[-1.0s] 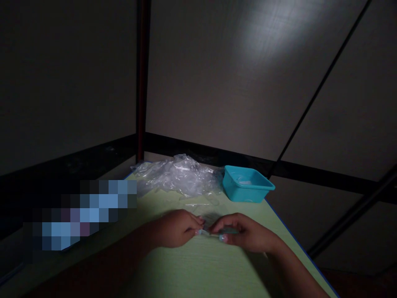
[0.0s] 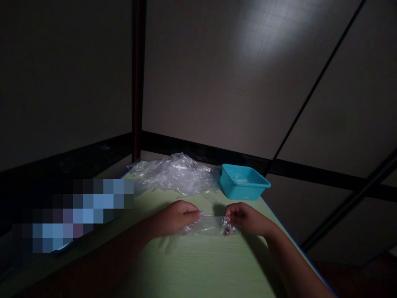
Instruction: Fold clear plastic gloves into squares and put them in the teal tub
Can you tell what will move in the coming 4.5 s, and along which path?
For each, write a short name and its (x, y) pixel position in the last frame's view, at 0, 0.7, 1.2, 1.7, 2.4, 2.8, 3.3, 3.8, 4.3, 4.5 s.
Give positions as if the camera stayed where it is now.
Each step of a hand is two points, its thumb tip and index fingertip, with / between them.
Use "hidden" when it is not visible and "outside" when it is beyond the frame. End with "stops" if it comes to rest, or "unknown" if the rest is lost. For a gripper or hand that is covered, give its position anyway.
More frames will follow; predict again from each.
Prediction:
clear plastic glove: (208, 225) (205, 225) (205, 224) (203, 224) (206, 223) (208, 223) (209, 224) (206, 219) (203, 216) (204, 215)
left hand: (202, 214)/(197, 226) (191, 219)/(192, 212) (190, 216)/(190, 212) (190, 208)/(186, 210) (203, 235)/(216, 220) (203, 243)/(215, 229) (203, 251)/(216, 232) (202, 244)/(212, 226) (203, 244)/(210, 228) (203, 243)/(211, 224)
right hand: (225, 220)/(228, 224) (224, 218)/(225, 221) (224, 220)/(225, 222) (225, 218)/(226, 220) (223, 217)/(225, 220) (225, 216)/(228, 221) (232, 216)/(233, 218) (222, 207)/(220, 197) (208, 220)/(207, 201) (214, 215)/(214, 200)

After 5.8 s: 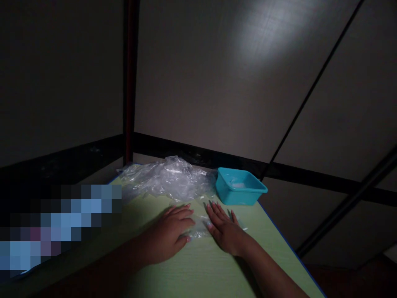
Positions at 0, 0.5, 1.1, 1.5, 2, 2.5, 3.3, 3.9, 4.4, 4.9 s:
left hand: (187, 238)/(197, 227) (186, 226)/(184, 233) (186, 235)/(181, 231) (183, 228)/(180, 231) (180, 245)/(177, 237) (182, 237)/(179, 229) (203, 284)/(211, 234) (192, 247)/(196, 220) (196, 249)/(199, 216) (196, 267)/(202, 230)

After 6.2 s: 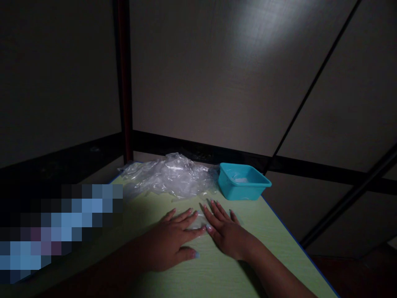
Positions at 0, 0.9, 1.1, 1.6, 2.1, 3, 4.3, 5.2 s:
clear plastic glove: (202, 225) (200, 225) (200, 226) (207, 223) (206, 223) (204, 223) (205, 221) (208, 218)
left hand: (195, 258)/(208, 229) (182, 212)/(182, 209) (181, 214)/(180, 211) (187, 222)/(183, 212) (185, 210)/(182, 211) (175, 189)/(183, 196) (179, 191)/(183, 203) (181, 195)/(185, 203)
right hand: (209, 228)/(205, 206) (227, 210)/(220, 211) (238, 210)/(228, 209) (250, 209)/(242, 211) (249, 205)/(241, 206) (242, 207)/(240, 212) (244, 217)/(240, 217) (243, 217)/(242, 218)

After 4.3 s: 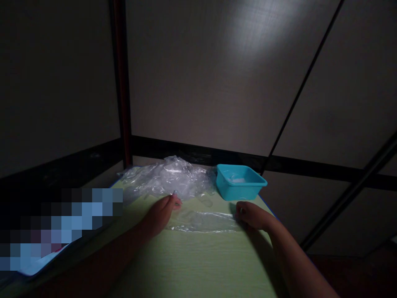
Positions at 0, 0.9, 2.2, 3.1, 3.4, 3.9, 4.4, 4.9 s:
clear plastic glove: (202, 221) (205, 219) (202, 222) (196, 222) (195, 223) (195, 226) (195, 227) (199, 228)
left hand: (176, 193)/(181, 204) (178, 197)/(182, 204) (197, 247)/(207, 226) (216, 284)/(220, 226) (214, 275)/(217, 225) (209, 258)/(208, 221) (205, 251)/(201, 214) (203, 256)/(206, 223)
right hand: (241, 217)/(238, 217) (240, 217)/(239, 218) (208, 214)/(204, 198) (199, 230)/(200, 202) (198, 228)/(199, 203) (198, 220)/(198, 201) (198, 226)/(195, 207) (206, 219)/(202, 199)

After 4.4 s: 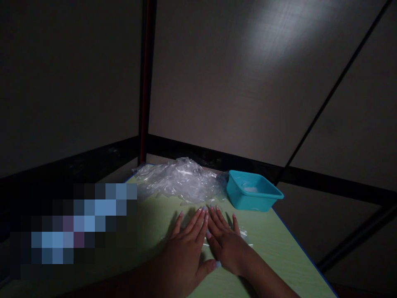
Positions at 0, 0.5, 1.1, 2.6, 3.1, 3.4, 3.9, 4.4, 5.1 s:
left hand: (218, 262)/(213, 221) (215, 267)/(218, 231) (204, 230)/(206, 223) (193, 213)/(185, 218) (189, 224)/(189, 219) (189, 223)/(188, 220) (195, 227)/(196, 218) (190, 217)/(188, 215) (190, 218)/(184, 212)
right hand: (209, 232)/(206, 212) (217, 226)/(214, 205) (215, 231)/(212, 209) (208, 273)/(197, 235) unknown

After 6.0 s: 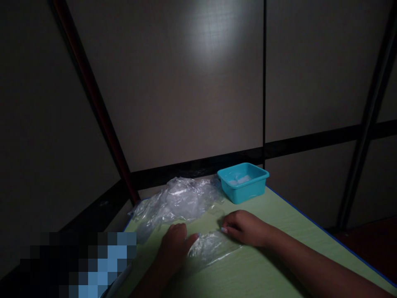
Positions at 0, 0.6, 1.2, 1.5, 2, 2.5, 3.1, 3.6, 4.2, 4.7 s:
left hand: (196, 232)/(186, 240) (184, 212)/(192, 230) (194, 238)/(191, 235) (190, 224)/(189, 224) (203, 251)/(197, 209) (214, 282)/(210, 220) (206, 246)/(199, 209) (185, 219)/(181, 211) (187, 221)/(179, 234) (189, 222)/(183, 237)
right hand: (227, 230)/(228, 235) (224, 242)/(219, 239) (223, 239)/(222, 240) (223, 240)/(222, 240) (221, 250)/(212, 211) (226, 275)/(210, 216) (222, 243)/(214, 206) (231, 204)/(229, 196) (234, 196)/(246, 203) (240, 192)/(244, 202)

